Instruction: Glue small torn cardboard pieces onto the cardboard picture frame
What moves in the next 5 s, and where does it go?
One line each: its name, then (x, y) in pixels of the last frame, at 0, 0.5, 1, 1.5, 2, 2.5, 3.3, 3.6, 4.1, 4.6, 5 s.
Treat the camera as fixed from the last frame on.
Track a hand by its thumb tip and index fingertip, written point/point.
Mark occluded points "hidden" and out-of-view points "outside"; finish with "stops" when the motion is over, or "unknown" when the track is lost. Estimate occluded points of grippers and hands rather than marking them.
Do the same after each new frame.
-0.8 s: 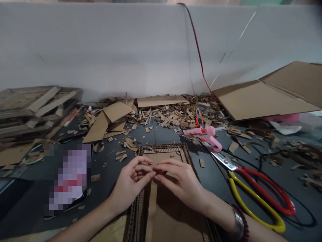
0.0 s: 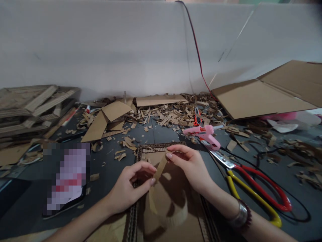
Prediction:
thin brown cardboard strip: (159, 171) (163, 165) (180, 151) (197, 138) (166, 165) (160, 164) (158, 172) (158, 171) (159, 169) (158, 169) (158, 174)
left hand: (154, 179)/(156, 174) (156, 185)/(155, 184) (152, 175)/(154, 168) (101, 114)/(102, 115) (174, 170)/(175, 173) (156, 170)/(160, 171) (155, 171)/(157, 172) (154, 171)/(156, 170) (156, 171)/(158, 172) (157, 172)/(157, 177) (158, 173)/(158, 179)
right hand: (166, 155)/(167, 151) (174, 149)/(174, 148) (193, 138)/(189, 137) (201, 130)/(205, 124) (173, 157)/(170, 146) (160, 166)/(160, 163) (158, 170)/(159, 171) (157, 170)/(158, 170) (159, 169)/(161, 171) (158, 169)/(160, 173) (159, 172)/(161, 175)

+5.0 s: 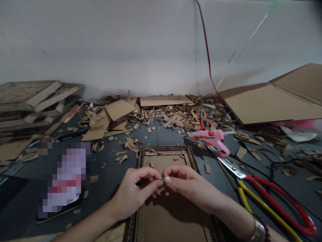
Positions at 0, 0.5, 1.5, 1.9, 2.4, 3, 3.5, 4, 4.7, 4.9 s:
thin brown cardboard strip: (163, 181) (164, 183) (164, 181) (163, 184) (162, 179) (162, 173) (160, 167) stops
left hand: (162, 180)/(162, 187) (163, 184)/(163, 190) (163, 182)/(162, 186) (163, 187)/(163, 191) (157, 180)/(159, 184) (157, 178)/(162, 173) (159, 177)/(162, 180) (158, 178)/(157, 187) (159, 180)/(148, 183) (160, 178)/(146, 181)
right hand: (165, 180)/(166, 183) (166, 184)/(167, 190) (165, 182)/(166, 188) (164, 187)/(164, 190) (162, 182)/(165, 184) (166, 176)/(163, 179) (165, 176)/(162, 178) (168, 180)/(163, 183) (165, 179)/(170, 179) (164, 177)/(167, 177)

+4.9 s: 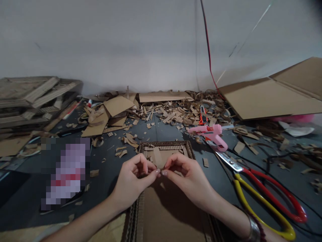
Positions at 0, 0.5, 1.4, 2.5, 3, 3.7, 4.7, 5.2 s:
left hand: (158, 172)/(144, 175) (158, 171)/(144, 171) (160, 171)/(150, 168) (161, 172)/(152, 164) (161, 172)/(152, 165) (161, 173)/(151, 160) (159, 170)/(152, 166) (159, 173)/(151, 166)
right hand: (163, 171)/(165, 170) (165, 172)/(162, 174) (166, 173)/(162, 176) (166, 171)/(163, 174) (162, 169)/(165, 171) (164, 172)/(160, 174) (164, 171)/(162, 172) (166, 172)/(163, 177)

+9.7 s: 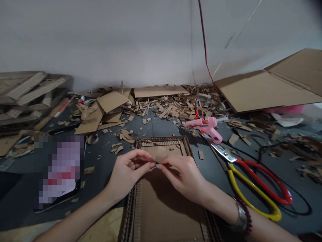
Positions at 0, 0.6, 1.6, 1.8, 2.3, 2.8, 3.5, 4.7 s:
thin brown cardboard strip: (159, 157) (158, 159) (156, 156) (157, 158) (157, 160) (156, 157) (161, 156) (157, 164)
left hand: (155, 165)/(152, 160) (155, 165)/(151, 159) (154, 163)/(150, 161) (154, 164)/(149, 161) (155, 164)/(151, 161) (154, 165)/(153, 157) (155, 167)/(155, 161) (156, 170)/(160, 165)
right hand: (160, 166)/(160, 174) (161, 164)/(157, 165) (161, 164)/(156, 165) (160, 164)/(157, 167) (160, 165)/(157, 169) (159, 164)/(156, 167) (154, 164)/(157, 167) (157, 168)/(153, 168)

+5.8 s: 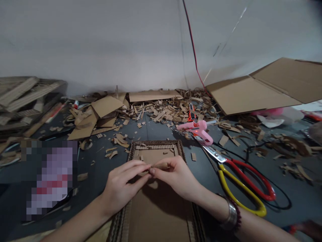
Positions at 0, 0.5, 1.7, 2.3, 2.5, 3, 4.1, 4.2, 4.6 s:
thin brown cardboard strip: (150, 168) (149, 162) (148, 160) (148, 161) (148, 159) (149, 160) (156, 171) (155, 171) (155, 174)
pink hot glue gun: (198, 128) (198, 128) (186, 149) (185, 149) (185, 149) (200, 127) (203, 129) stops
left hand: (148, 172)/(152, 168) (146, 166)/(147, 163) (146, 167)/(145, 160) (146, 167)/(146, 160) (146, 166)/(144, 160) (146, 167)/(145, 161) (153, 176)/(154, 171) (153, 176)/(154, 172) (153, 178)/(154, 175)
right hand: (150, 171)/(147, 178) (202, 140)/(210, 143) (187, 155)/(185, 159) (185, 155)/(183, 159) (187, 150)/(188, 155) (200, 133)/(201, 128) (160, 174)/(159, 173) (159, 173)/(161, 174) (157, 177)/(162, 179)

